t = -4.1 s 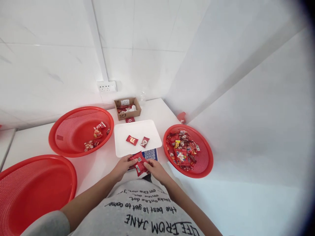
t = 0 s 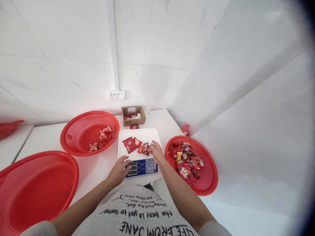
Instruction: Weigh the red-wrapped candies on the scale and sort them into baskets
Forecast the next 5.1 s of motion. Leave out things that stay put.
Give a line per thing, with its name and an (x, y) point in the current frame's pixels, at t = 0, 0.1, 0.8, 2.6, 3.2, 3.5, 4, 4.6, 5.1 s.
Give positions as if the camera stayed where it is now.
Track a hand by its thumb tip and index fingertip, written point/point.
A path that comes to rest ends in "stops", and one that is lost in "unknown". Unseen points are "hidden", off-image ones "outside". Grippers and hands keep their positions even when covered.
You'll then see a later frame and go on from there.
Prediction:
red plastic mesh basket: (90, 133) (90, 133) (90, 133) hidden (29, 137) stops
large red snack packet: (130, 144) (130, 144) (130, 144) (130, 144) (130, 144) (130, 144) (131, 145) (114, 147) (101, 153)
right hand: (150, 147)/(151, 140) (150, 145)/(151, 139) (148, 150)/(146, 143) (172, 170)/(173, 166) (167, 164)/(170, 161) (167, 161)/(170, 159) stops

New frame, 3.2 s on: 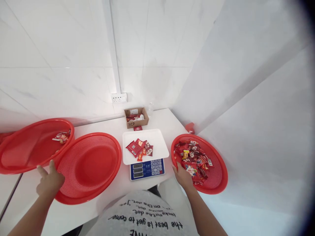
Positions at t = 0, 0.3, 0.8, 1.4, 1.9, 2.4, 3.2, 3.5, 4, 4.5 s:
large red snack packet: (134, 148) (134, 148) (135, 147) (118, 150) (106, 156) stops
dark red candy with white label: (149, 151) (149, 151) (149, 151) (149, 151) (149, 151) (149, 151) (149, 151) (148, 148) (152, 150) (154, 159)
small orange-red candy: (140, 157) (140, 157) (140, 157) (140, 157) (141, 158) (140, 157) (107, 163) (108, 164) hidden hidden
left hand: (61, 171)/(53, 159) (106, 167)/(103, 159) (138, 153)/(135, 143) (120, 150)/(117, 144) (142, 159)/(143, 156) (140, 157)/(141, 156) (109, 162)/(109, 159) (109, 164)/(111, 161) (136, 150)/(140, 144) (141, 149)/(141, 148)
right hand: (174, 165)/(176, 162) (173, 162)/(176, 160) (172, 160)/(176, 158) (172, 161)/(176, 159) (172, 160)/(175, 159) (173, 161)/(174, 159) (161, 154)/(162, 147) (147, 149)/(149, 142) (152, 148)/(151, 144) (153, 153)/(152, 150)

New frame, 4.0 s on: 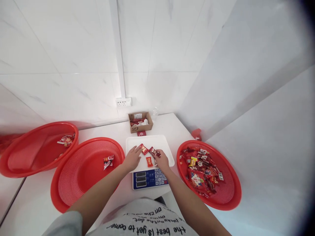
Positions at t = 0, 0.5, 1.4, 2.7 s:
red candy with yellow label: (143, 149) (141, 153) (138, 152) (102, 162)
dark red candy with white label: (157, 157) (158, 167) (150, 166) (110, 171)
small orange-red candy: (149, 161) (149, 161) (141, 161) hidden
red and white candy: (152, 151) (154, 158) (146, 155) hidden
left hand: (139, 156)/(143, 150) (144, 156)/(144, 154) (143, 152)/(146, 155) (114, 167)/(113, 165)
right hand: (156, 155)/(155, 151) (157, 161)/(156, 158) (149, 159)/(148, 154) (145, 162)/(145, 156)

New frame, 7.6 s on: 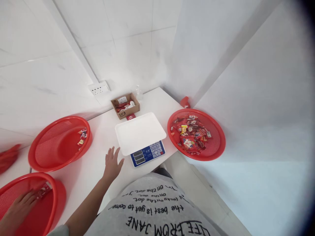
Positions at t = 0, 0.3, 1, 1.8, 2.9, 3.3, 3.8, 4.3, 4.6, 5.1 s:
red plastic mesh basket: (24, 210) (24, 210) (24, 210) (24, 210) (24, 210) (24, 210) (24, 210) (64, 207) (82, 206) (83, 200)
left hand: (122, 158)/(120, 149) (141, 154)/(139, 144) (149, 153)/(146, 146) (154, 156)/(152, 150) (157, 159)/(155, 153) (156, 163)/(153, 157) (114, 174)/(106, 169) unknown

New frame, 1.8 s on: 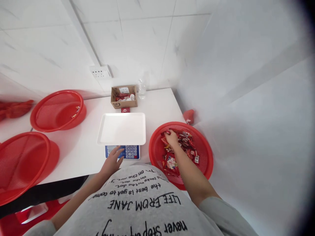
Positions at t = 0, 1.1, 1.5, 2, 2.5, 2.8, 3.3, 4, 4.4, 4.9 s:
red plastic mesh basket: (22, 167) (22, 167) (22, 167) (22, 167) (36, 168) (45, 169) (41, 166) (41, 163) stops
red packet with cartoon print: hidden hidden hidden hidden hidden hidden hidden (127, 122) (128, 120) (120, 126)
small orange-red candy: hidden hidden hidden hidden hidden hidden (143, 139) (126, 134) (132, 134) (125, 135)
left hand: (122, 156)/(124, 150) (123, 160)/(125, 154) (122, 163)/(123, 156) (83, 155)/(79, 148) unknown
right hand: (165, 133)/(164, 131) (159, 155)/(155, 148) (164, 146)/(163, 143) (169, 146)/(168, 144) (161, 149)/(161, 147) (158, 153)/(158, 152) (145, 133)/(145, 134) (149, 140)/(151, 135) (164, 156)/(165, 151) (158, 145)/(163, 139)

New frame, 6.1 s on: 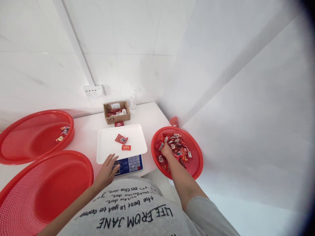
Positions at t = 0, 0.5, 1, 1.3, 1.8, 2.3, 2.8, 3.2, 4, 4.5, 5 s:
dark red candy packet: hidden hidden hidden hidden hidden (158, 147) (126, 150) (127, 150) (119, 152) stops
red candy with round logo: hidden hidden hidden hidden hidden (162, 142) (137, 140) (130, 147) stops
yellow wrapped candy: (165, 146) (165, 146) (165, 146) (165, 146) (165, 146) (165, 146) (165, 146) (165, 146) (161, 150) (158, 158) (158, 158)
left hand: (117, 165)/(118, 157) (117, 165)/(118, 158) (119, 164)/(120, 158) (118, 163)/(120, 158) (118, 164)/(119, 160) (116, 165)/(118, 162) (119, 167)/(120, 158) (127, 161)/(130, 151) (120, 163)/(121, 154) (120, 164)/(120, 156) (120, 165)/(120, 157)
right hand: (161, 147)/(162, 142) (170, 145)/(169, 145) (157, 157)/(155, 154) (156, 153)/(154, 152) (154, 153)/(154, 150) (158, 141)/(158, 139) (134, 140)/(134, 137) (144, 144)/(145, 139) (161, 151)/(161, 149) (162, 143)/(161, 142) (161, 145)/(162, 140)

